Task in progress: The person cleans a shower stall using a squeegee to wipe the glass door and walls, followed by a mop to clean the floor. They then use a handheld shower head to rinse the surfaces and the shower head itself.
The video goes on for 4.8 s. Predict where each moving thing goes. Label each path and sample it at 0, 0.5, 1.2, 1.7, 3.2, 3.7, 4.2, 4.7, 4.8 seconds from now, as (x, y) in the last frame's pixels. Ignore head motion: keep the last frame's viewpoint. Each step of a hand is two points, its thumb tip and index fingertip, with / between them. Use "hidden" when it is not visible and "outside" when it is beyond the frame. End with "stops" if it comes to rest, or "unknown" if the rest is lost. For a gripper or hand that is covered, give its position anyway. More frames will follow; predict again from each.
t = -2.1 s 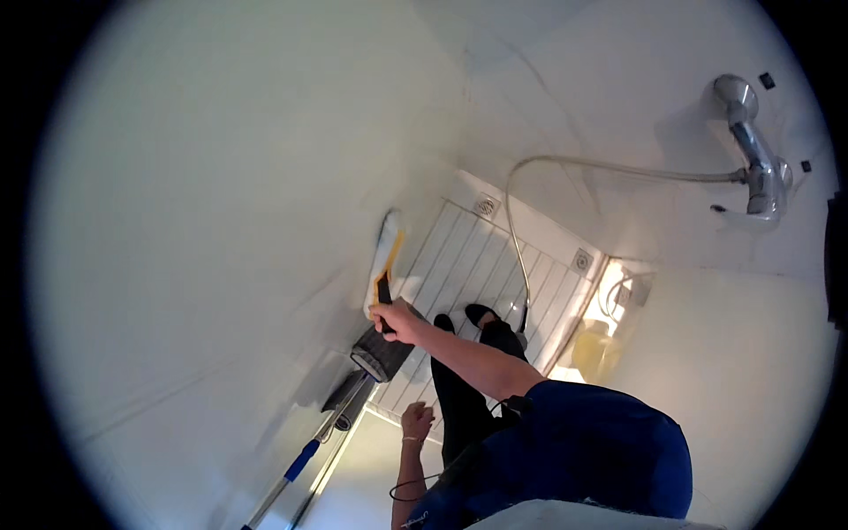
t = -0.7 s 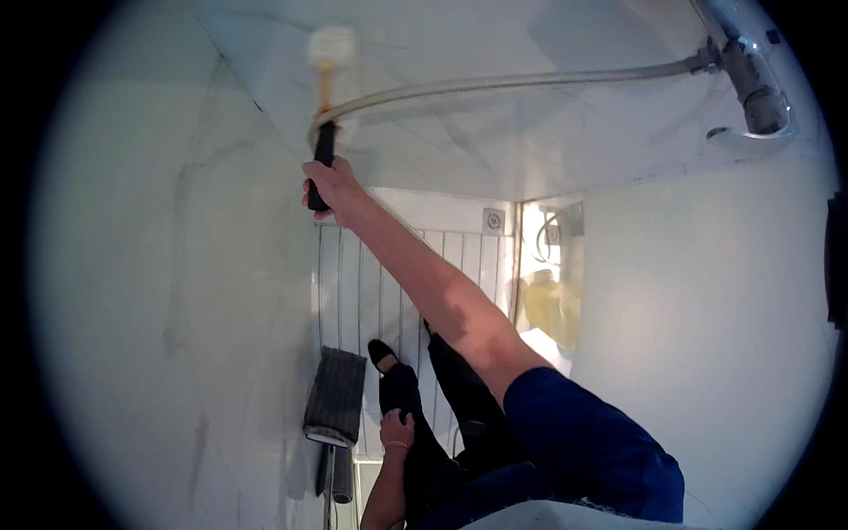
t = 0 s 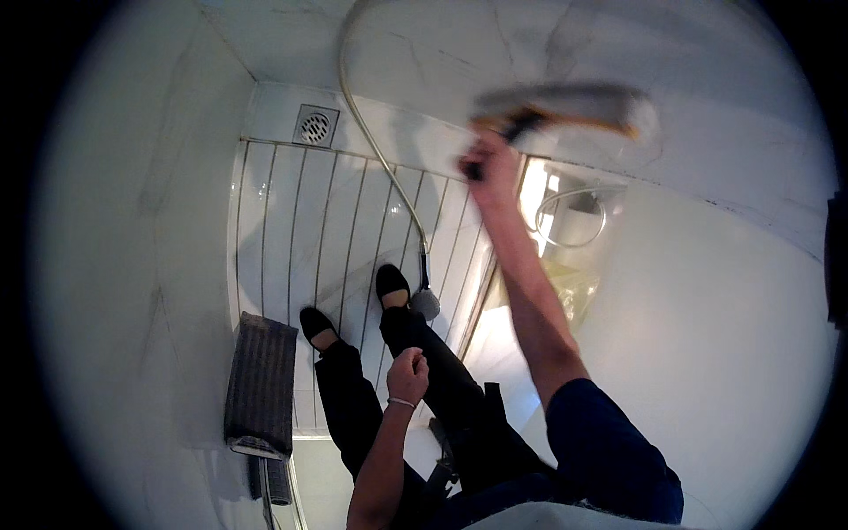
yellow and white window scrubber with black handle: (550, 113) (500, 122) (399, 126) (305, 140) (478, 166) (645, 191) (743, 241) (556, 177) (559, 207)
left hand: (420, 359)/(416, 352) (414, 356)/(409, 348) (436, 346)/(430, 336) (437, 355)/(431, 347) (435, 362)/(431, 351) (380, 358)/(376, 352) (345, 401)/(337, 394) (357, 388)/(351, 379) (353, 388)/(345, 379)
right hand: (478, 133)/(484, 143) (471, 168)/(477, 174) (373, 164)/(381, 168) (300, 162)/(303, 171) (464, 177)/(460, 188) (617, 193)/(611, 203) (724, 257)/(715, 255) (543, 199)/(533, 206) (544, 236)/(533, 244)

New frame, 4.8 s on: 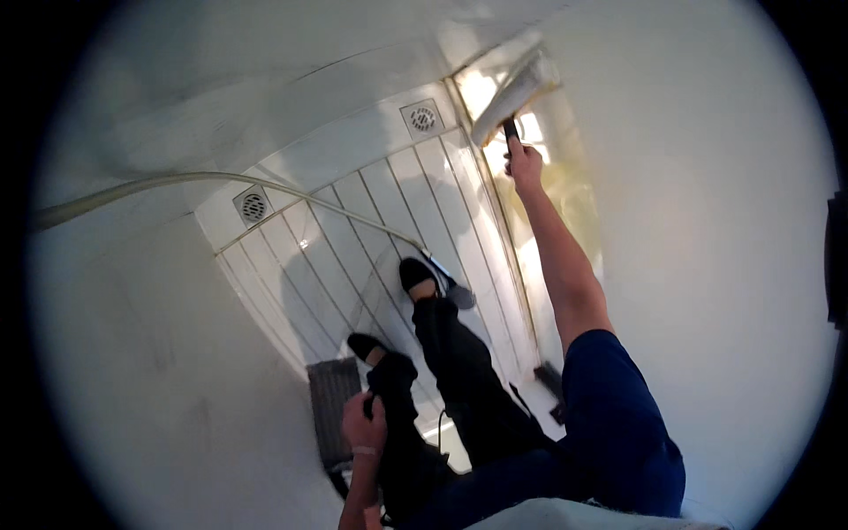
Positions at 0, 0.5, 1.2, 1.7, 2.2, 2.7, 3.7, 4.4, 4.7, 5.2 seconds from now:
yellow and white window scrubber with black handle: (509, 103) (600, 306) (561, 392) (559, 391) (613, 198) hidden hidden hidden hidden hidden
left hand: (378, 402)/(369, 396) (368, 442)/(364, 434) (445, 411)/(445, 402) (477, 420)/(478, 409) (427, 383)/(422, 376) (385, 361)/(378, 348) (254, 442)/(237, 402) (363, 144)/(355, 124) (510, 171)/(510, 154) (631, 384)/(630, 369)
right hand: (514, 145)/(510, 159) (589, 331)/(580, 341) (546, 398)/(542, 401) (548, 382)/(541, 387) (603, 192)/(598, 210) unknown

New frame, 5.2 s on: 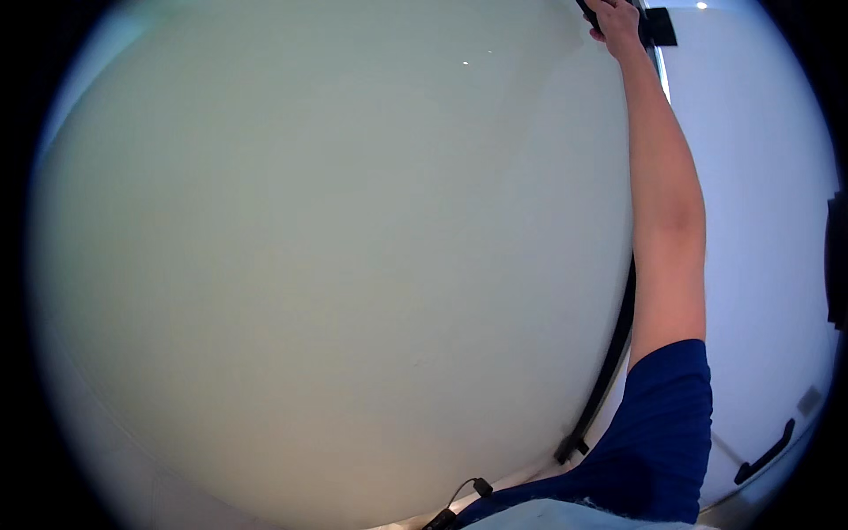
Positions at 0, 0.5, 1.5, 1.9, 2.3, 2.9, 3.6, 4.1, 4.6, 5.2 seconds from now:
yellow and white window scrubber with black handle: (588, 11) (594, 333) (447, 409) (606, 370) (240, 479) (566, 410) (729, 206) (682, 18) hidden (763, 361)
left hand: (435, 520)/(431, 518) outside outside outside outside outside (597, 475)/(594, 476) (625, 422)/(622, 422) (594, 455)/(591, 453) (578, 495)/(578, 493)
right hand: outside (594, 375)/(590, 381) (460, 446)/(451, 450) (591, 389)/(582, 396) (267, 511)/(276, 517) (540, 441)/(542, 448) (747, 241)/(748, 216) (714, 7)/(715, 8) unknown

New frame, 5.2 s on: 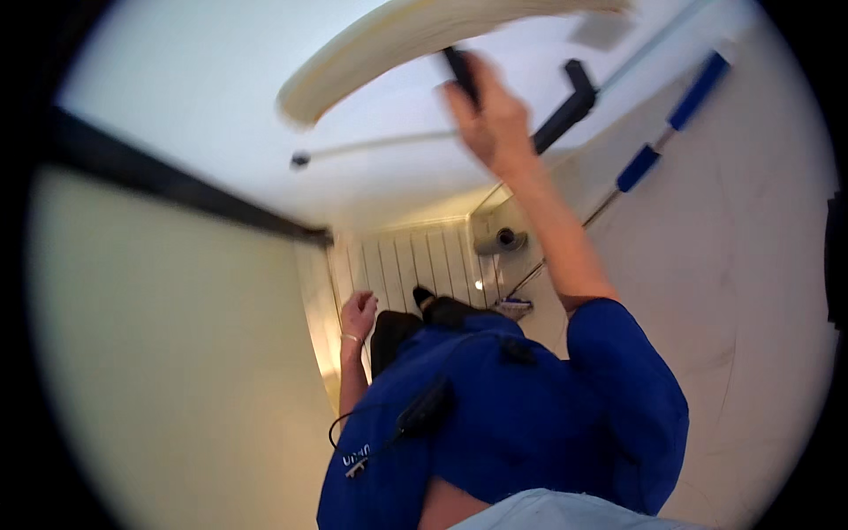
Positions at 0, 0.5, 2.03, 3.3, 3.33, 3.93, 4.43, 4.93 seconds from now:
yellow and white window scrubber with black handle: (431, 33) (417, 145) (471, 280) (499, 290) (496, 284) (446, 132) (363, 64) (399, 28)
frosted glass shower door with black handle: (318, 119) (318, 119) (397, 97) (184, 271) (180, 278) (198, 266) stops
left hand: (372, 301)/(371, 297) (386, 415)/(387, 413) (586, 139)/(564, 119) (296, 406)/(278, 393) (288, 412)/(271, 401) (363, 391)/(358, 392) (391, 263)/(391, 267) (358, 167)/(361, 169)
right hand: (442, 93)/(461, 65) (396, 171)/(410, 163) (457, 298)/(460, 308) (507, 307)/(513, 311) (502, 302)/(509, 306) (446, 160)/(452, 165) (382, 75)/(389, 80) (404, 31)/(409, 32)

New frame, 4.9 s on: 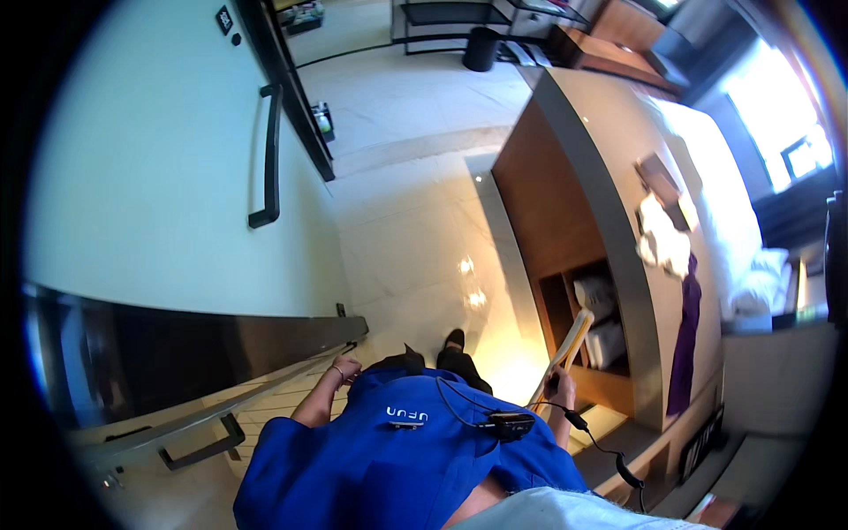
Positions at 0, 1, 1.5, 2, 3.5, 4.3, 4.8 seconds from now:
yellow and white window scrubber with black handle: (563, 358) (393, 75) (349, 88) (331, 70) (325, 104) stops
metal squeegee with black handle: hidden hidden hidden hidden (339, 107) (350, 102) (376, 91)
left hand: (362, 367)/(363, 369) (350, 159)/(351, 161) (323, 125)/(322, 130) (303, 134)/(299, 141) (341, 104)/(338, 108) (352, 99)/(355, 108) (374, 97)/(384, 103)
right hand: (558, 366)/(557, 375) (411, 88)/(411, 93) (369, 98)/(370, 102) (348, 83)/(348, 88) (339, 116)/(342, 116) (341, 105)/(344, 104) (357, 51)/(359, 56)

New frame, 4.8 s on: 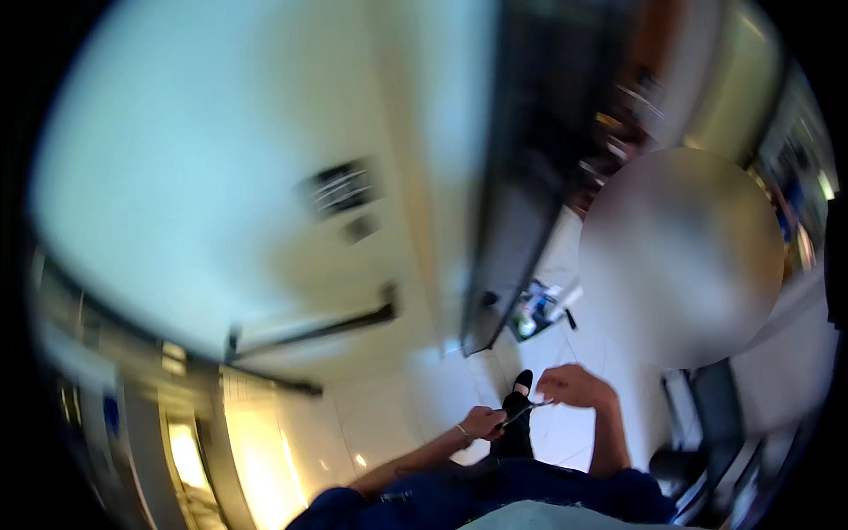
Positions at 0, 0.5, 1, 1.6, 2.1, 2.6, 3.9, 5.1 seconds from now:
metal squeegee with black handle: (521, 412) (268, 489) (187, 492) (144, 395) (135, 325) (160, 264) (251, 280) hidden
flat mop with blue and silver pole: hidden (153, 335) (153, 335) (153, 335) (153, 335) (153, 335) (136, 312) (134, 306)
frosted glass shower door with black handle: hidden (131, 314) (131, 314) (131, 314) (152, 215) (166, 208) (166, 208) hidden
left hand: (507, 413)/(500, 427) (290, 498)/(289, 489) (205, 497)/(207, 494) (148, 411)/(155, 406) (143, 332)/(144, 333) (157, 291)/(164, 281) (148, 290)/(146, 290) (147, 290)/(145, 286)
right hand: (542, 391)/(542, 392) (327, 466)/(337, 461) (189, 437)/(193, 433) (153, 315)/(159, 311) (162, 268)/(163, 258) (157, 274)/(161, 278) (249, 277)/(251, 282) (242, 285)/(246, 292)

